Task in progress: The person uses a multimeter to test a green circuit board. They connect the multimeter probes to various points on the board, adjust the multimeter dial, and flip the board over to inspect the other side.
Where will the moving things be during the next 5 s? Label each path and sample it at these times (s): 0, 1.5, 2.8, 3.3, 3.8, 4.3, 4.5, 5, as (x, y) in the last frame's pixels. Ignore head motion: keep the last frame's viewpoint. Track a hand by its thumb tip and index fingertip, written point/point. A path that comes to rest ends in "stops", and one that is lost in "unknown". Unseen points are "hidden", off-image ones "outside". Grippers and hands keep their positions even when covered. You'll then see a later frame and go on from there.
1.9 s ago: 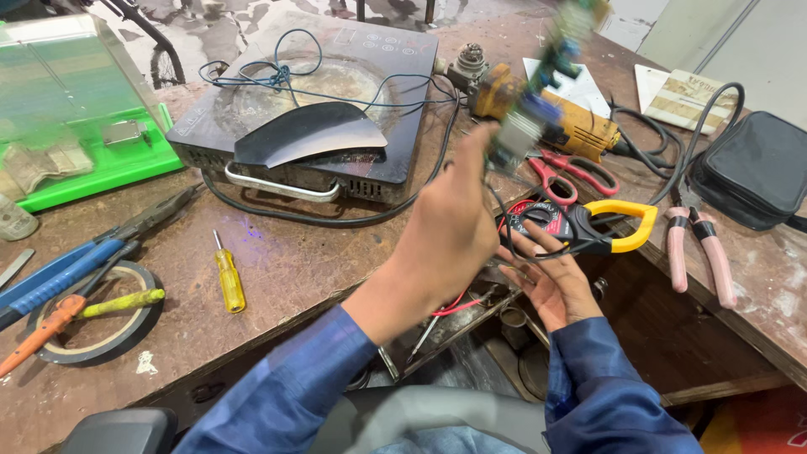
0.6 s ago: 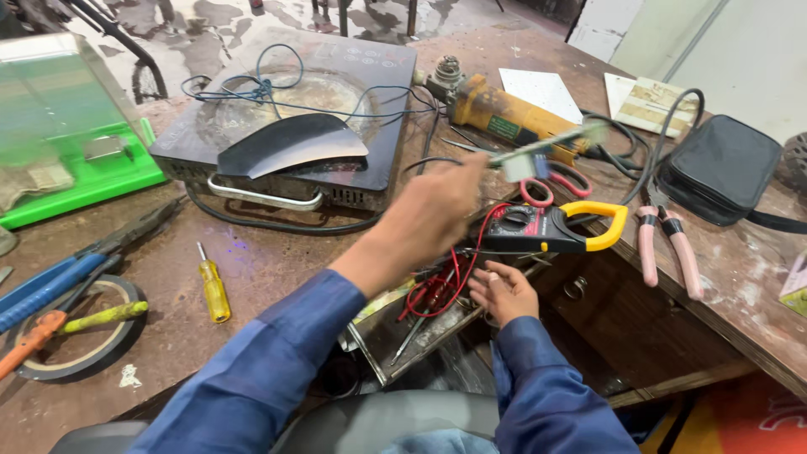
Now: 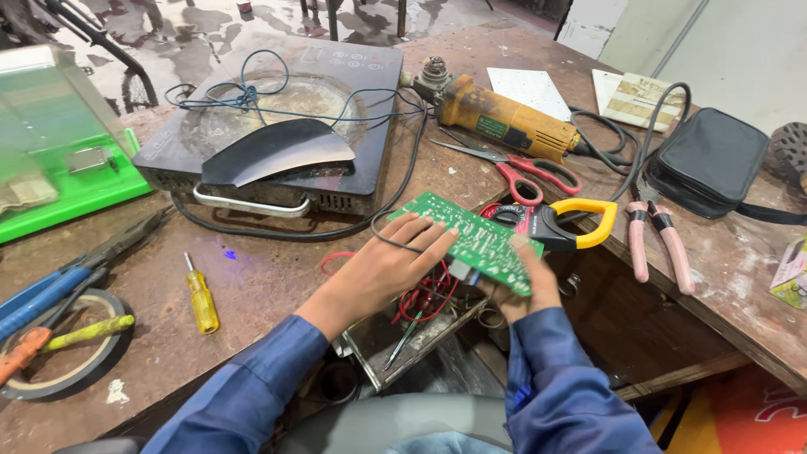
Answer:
green circuit board: (473, 242) (552, 213) (287, 240) (283, 246) (279, 246) (274, 245) stops
orange-handled brush: (38, 338) (38, 338) (38, 338) (48, 336) (35, 332) (223, 302) (230, 314) (204, 279)
left hand: (420, 265)/(449, 231) (502, 198)/(471, 140) (158, 248)/(141, 233) (25, 372)/outside (26, 382)/(10, 366) (189, 343)/(186, 321) (215, 326)/(197, 322) (211, 306)/(206, 293)
right hand: (529, 238)/(501, 235) (602, 250)/(597, 230) (320, 258)/(317, 237) (322, 257)/(315, 245) (319, 256)/(312, 240) (322, 252)/(311, 241) (343, 241)/(316, 236) (342, 242)/(318, 239)

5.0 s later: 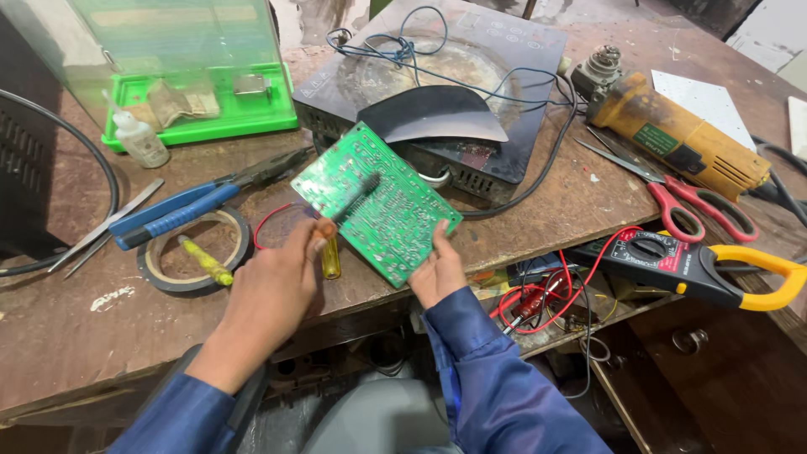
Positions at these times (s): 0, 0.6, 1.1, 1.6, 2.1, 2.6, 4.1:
green circuit board: (376, 204) (375, 206) (370, 216) (371, 215) (370, 222) stops
orange-handled brush: (330, 224) (342, 225) (353, 232) (334, 229) (384, 265) (386, 251) (212, 214)
left hand: (324, 251)/(320, 236) (338, 251)/(347, 215) (342, 258)/(344, 219) (329, 259)/(344, 222) (361, 304)/(382, 260) (355, 301)/(373, 250) (213, 239)/(197, 229)
right hand: (446, 221)/(420, 212) (445, 223)/(416, 213) (445, 223)/(410, 213) (445, 222)/(409, 214) (438, 225)/(407, 217) (423, 227)/(404, 219) (464, 250)/(461, 244)

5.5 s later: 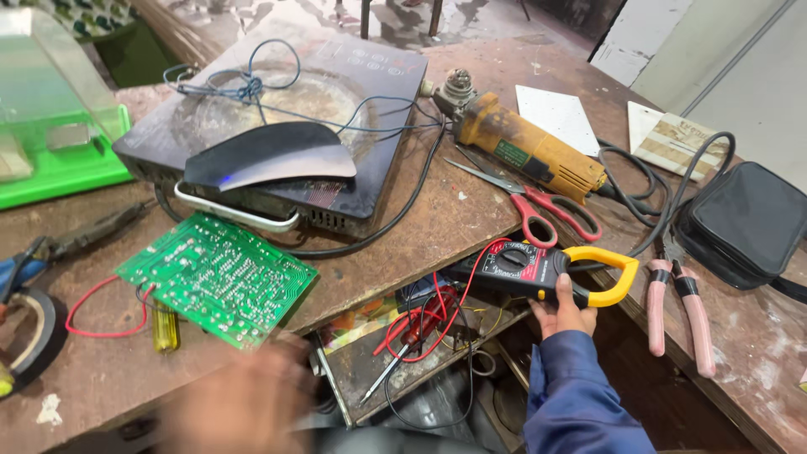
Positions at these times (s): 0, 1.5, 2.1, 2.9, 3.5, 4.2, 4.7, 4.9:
clamp multimeter with yellow jaws: (549, 271) (546, 325) (550, 327) (553, 324) (552, 323) (550, 325) (552, 323) (548, 319)
left hand: (283, 343)/(246, 328) (514, 328)/(512, 298) (509, 327)/(515, 301) (505, 328)/(518, 311) (524, 326)/(513, 311) (527, 305)/(511, 308) (530, 306)/(512, 305) (525, 328)/(508, 317)
right hand: (562, 279)/(574, 273) (555, 357)/(552, 357) (553, 356)/(551, 354) (561, 354)/(564, 352) (556, 354)/(566, 352) (548, 349)/(561, 342) (549, 346)/(550, 343) (552, 343)/(549, 341)

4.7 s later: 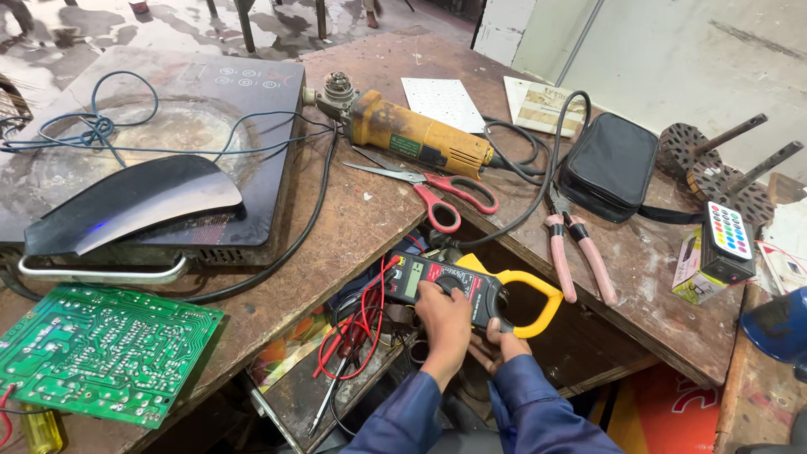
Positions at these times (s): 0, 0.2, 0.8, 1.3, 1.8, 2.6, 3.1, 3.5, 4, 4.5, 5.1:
clamp multimeter with yellow jaws: (477, 295) (474, 292) (476, 289) (476, 290) (475, 288) (477, 300) (493, 273) (452, 202) (359, 182) (352, 197) (351, 201)
red multimeter probe lead: (353, 335) (353, 335) (353, 335) (353, 335) (346, 325) (340, 359) stops
black multimeter probe lead: (335, 401) (335, 401) (335, 401) (335, 401) (335, 401) (335, 401) (335, 401) (335, 401) (335, 401) (417, 388) (410, 336)
left hand: (459, 284)/(443, 288) (459, 306)/(443, 300) (459, 280)/(443, 287) (459, 280)/(445, 287) (397, 346)/(393, 328) (428, 302)/(454, 244) (451, 303)/(460, 237) (442, 263)/(394, 208) (387, 212)/(320, 197) (371, 204)/(319, 182) (346, 386)/(321, 343)
right hand: (487, 314)/(488, 311) (489, 312)/(487, 310) (489, 305)/(492, 302) (488, 304)/(487, 305) (488, 303)/(481, 306) (483, 315)/(506, 301) (512, 291)/(538, 269) (493, 269)/(486, 258) (375, 357)/(427, 309) (411, 340)/(414, 338) (437, 303)/(439, 288)

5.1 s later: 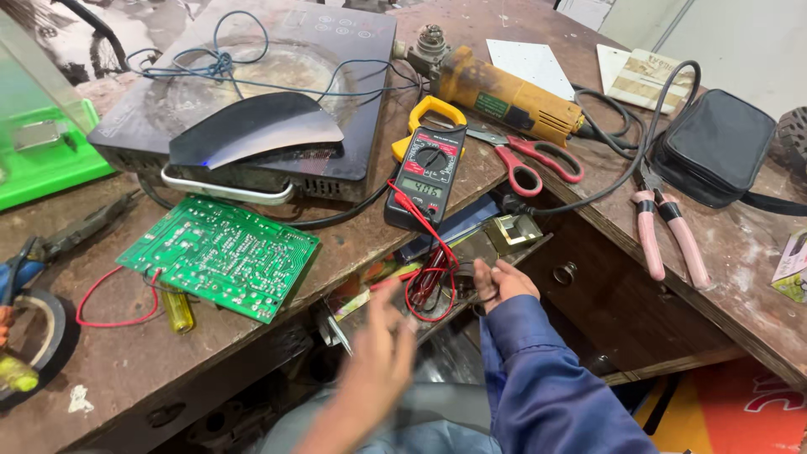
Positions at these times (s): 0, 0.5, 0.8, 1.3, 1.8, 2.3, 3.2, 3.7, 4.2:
red multimeter probe lead: (430, 271) (430, 271) (430, 271) (430, 271) (429, 279) (432, 282) (421, 287) (409, 289) (411, 289)
black multimeter probe lead: (469, 296) (453, 280) (441, 304) (456, 294) (503, 292) (477, 294) (438, 297) (421, 285) (421, 304)
red-handled screwdriver: (422, 293) (422, 293) (422, 293) (422, 293) (422, 293) (422, 293) (422, 293) (396, 317) (431, 267)
left hand: (408, 330)/(388, 288) (443, 321)/(452, 315) (456, 360)/(465, 355) (427, 347)/(439, 336) (376, 282)/(378, 258) (419, 269)/(412, 251) (398, 288)/(398, 273) (365, 352)/(359, 339) (399, 305)/(379, 289)
right hand: (496, 271)/(498, 258) (471, 248)/(455, 247) (443, 267)/(420, 290) (456, 282)/(440, 277) (503, 271)/(488, 262) (487, 279)/(481, 261) (420, 304)/(437, 265) (431, 272)/(431, 278) (436, 272)/(430, 282)

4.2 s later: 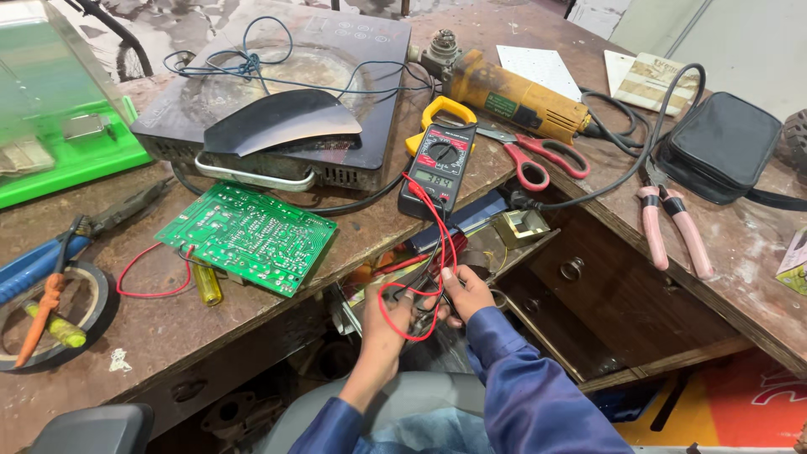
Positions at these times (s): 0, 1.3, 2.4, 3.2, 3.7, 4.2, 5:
red multimeter probe lead: (421, 280) (419, 279) (409, 270) (439, 277) stops
black multimeter probe lead: (431, 293) (427, 285) (460, 288) (453, 287) (440, 285) (432, 268) (436, 264)
left hand: (410, 297)/(390, 283) (395, 322)/(386, 277) (359, 299)/(357, 293) (375, 309)/(365, 287) (414, 304)/(399, 277) (418, 298)/(409, 267) (391, 202)/(382, 176)
right hand: (446, 267)/(439, 277) (448, 268)/(428, 270) (498, 287)/(492, 269) (508, 286)/(509, 264) (508, 292)/(511, 268) (532, 307)/(535, 276) (544, 300)/(545, 277)

